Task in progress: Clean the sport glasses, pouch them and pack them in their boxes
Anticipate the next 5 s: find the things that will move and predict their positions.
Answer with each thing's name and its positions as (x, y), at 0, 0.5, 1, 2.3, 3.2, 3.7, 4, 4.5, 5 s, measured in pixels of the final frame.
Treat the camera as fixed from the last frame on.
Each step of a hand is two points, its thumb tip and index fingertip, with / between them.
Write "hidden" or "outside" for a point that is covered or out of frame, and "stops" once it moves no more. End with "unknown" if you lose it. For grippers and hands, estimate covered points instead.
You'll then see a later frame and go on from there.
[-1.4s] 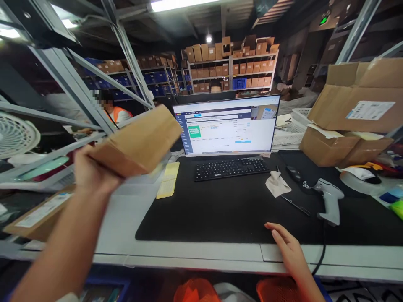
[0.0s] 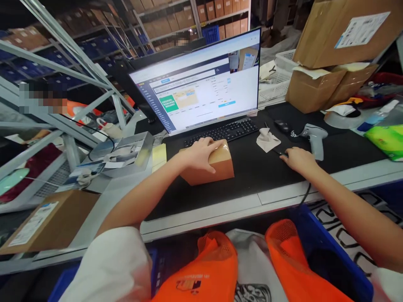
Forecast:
small brown cardboard shipping box: (211, 164) (198, 164) (196, 164) (165, 180) (199, 174) (196, 170) (198, 170) (197, 171) (207, 172)
black utility knife: (281, 154) (298, 171) (230, 182) (214, 157) (229, 199) (234, 191) (237, 185) (261, 158) (232, 167)
left hand: (213, 172)/(222, 141) (216, 185)/(212, 163) (216, 179)/(206, 156) (124, 189)/(128, 185) (166, 160)/(173, 156) (215, 192)/(205, 177) (215, 193)/(205, 179) (210, 196)/(203, 177) (188, 182)/(180, 166)
right hand: (280, 156)/(286, 155) (300, 180)/(302, 176) (240, 183)/(236, 178) (224, 164)/(223, 168) (231, 203)/(232, 203) (244, 194)/(243, 190) (244, 189)/(245, 186) (263, 162)/(267, 161) (236, 170)/(229, 170)

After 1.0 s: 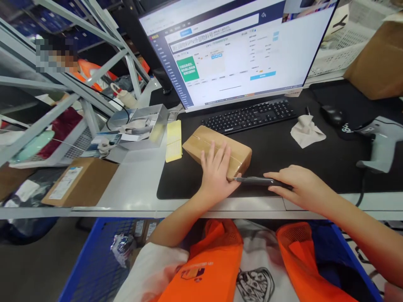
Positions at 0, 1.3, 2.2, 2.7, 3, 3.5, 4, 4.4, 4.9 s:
small brown cardboard shipping box: (218, 153) (180, 163) (218, 163) (217, 160) (218, 160) (218, 161) (229, 164) (239, 159) (234, 153)
black utility knife: (257, 181) (244, 150) (259, 209) (260, 193) (266, 188) (303, 158) (267, 168) (282, 144) (231, 166)
left hand: (238, 173)/(231, 145) (138, 169)/(143, 163) (183, 143)/(190, 138) (235, 188)/(227, 171) (235, 189)/(226, 172) (230, 192)/(224, 170) (205, 171)/(198, 151) (222, 181)/(228, 173) (232, 184)/(235, 176)
right hand: (270, 186)/(263, 176) (255, 160)/(249, 162) (260, 212)/(258, 209) (273, 200)/(271, 193) (274, 194)/(273, 189) (305, 163)/(307, 161) (271, 170)/(257, 167) (285, 150)/(280, 152) (245, 174)/(237, 163)

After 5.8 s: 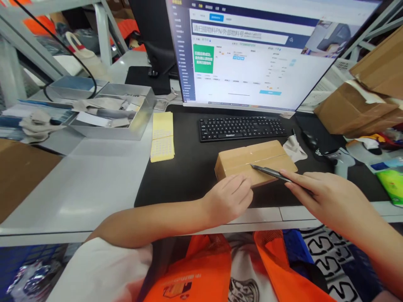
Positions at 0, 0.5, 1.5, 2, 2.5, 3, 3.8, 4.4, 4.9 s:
small brown cardboard shipping box: (255, 165) (262, 165) (255, 170) (254, 169) (254, 164) (252, 168) (264, 169) (258, 167) (253, 165)
black utility knife: (273, 174) (331, 163) outside stops
left hand: (250, 195)/(249, 191) (250, 195)/(254, 191) (259, 160)/(264, 148) (246, 137)/(251, 134) (253, 137)/(241, 144) (241, 137)/(234, 143) (236, 191)/(229, 181) (214, 198)/(215, 181) (215, 196)/(194, 156)
right hand: (289, 185)/(280, 170) (323, 171)/(323, 164) (286, 160)/(277, 147) (289, 164)/(279, 150) (279, 164)/(284, 157) (286, 193)/(292, 188) (290, 160)/(283, 157) (301, 151)/(294, 146) (312, 159)/(290, 153)

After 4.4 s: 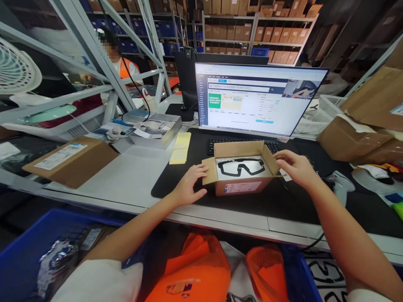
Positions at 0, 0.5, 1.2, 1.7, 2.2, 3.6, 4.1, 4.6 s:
small brown cardboard shipping box: (241, 170) (240, 171) (269, 157) (243, 171) (321, 153) hidden (260, 148) (115, 159)
white sport glasses box: (241, 169) (241, 169) hidden hidden (233, 176) (229, 178) stops
translucent white bag with packaged item: hidden hidden hidden hidden (266, 176) (182, 150) (184, 170) (184, 170)
left hand: (206, 190)/(208, 176) (207, 189)/(198, 159) (249, 186)/(243, 169) unknown
right hand: (275, 161)/(273, 158) (292, 172)/(278, 167) (290, 181)/(277, 163) (253, 183)/(258, 143) (357, 156)/(338, 137) unknown

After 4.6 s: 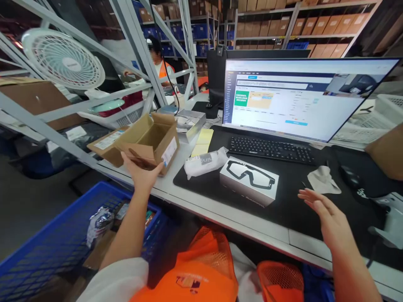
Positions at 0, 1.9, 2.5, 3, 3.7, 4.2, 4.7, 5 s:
translucent white bag with packaged item: (206, 163) (269, 133) (249, 136) (288, 139) (276, 137) (308, 144) (295, 128) (305, 136)
left hand: (164, 163)/(120, 152) (238, 124)/(229, 129) (224, 110)/(212, 119) (241, 118)/(247, 123) (234, 115)/(235, 124) (262, 136)/(266, 143) (252, 128)/(250, 127) (252, 145)/(244, 141)
right hand: (313, 199)/(304, 191) (314, 125)/(315, 125) (288, 131)/(282, 139) (344, 115)/(329, 122) (326, 126)/(321, 132) (363, 127)/(348, 125) (349, 128)/(353, 122) (371, 131)/(370, 130)

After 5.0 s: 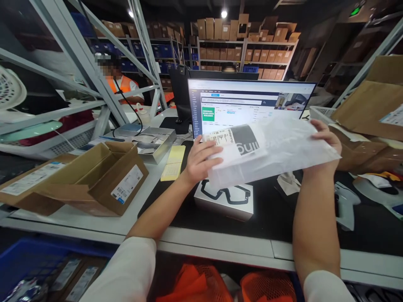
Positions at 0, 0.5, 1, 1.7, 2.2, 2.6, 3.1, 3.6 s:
translucent white bag with packaged item: (268, 150) (271, 146) (264, 152) (269, 123) (277, 125) (282, 124) (258, 134) (229, 131)
left hand: (223, 163)/(214, 159) (222, 164)/(210, 163) (222, 146)/(223, 147) (233, 157)/(244, 171) (237, 167)/(232, 174) (223, 156)/(220, 168) (236, 168)/(233, 174) (222, 145)/(223, 145)
right hand: (314, 140)/(313, 140) (325, 142)/(334, 148) (298, 139)/(300, 139) (254, 144)/(253, 136) (266, 138)/(266, 134) (271, 136)/(272, 133) (268, 132)/(261, 136) (246, 150)/(241, 149)

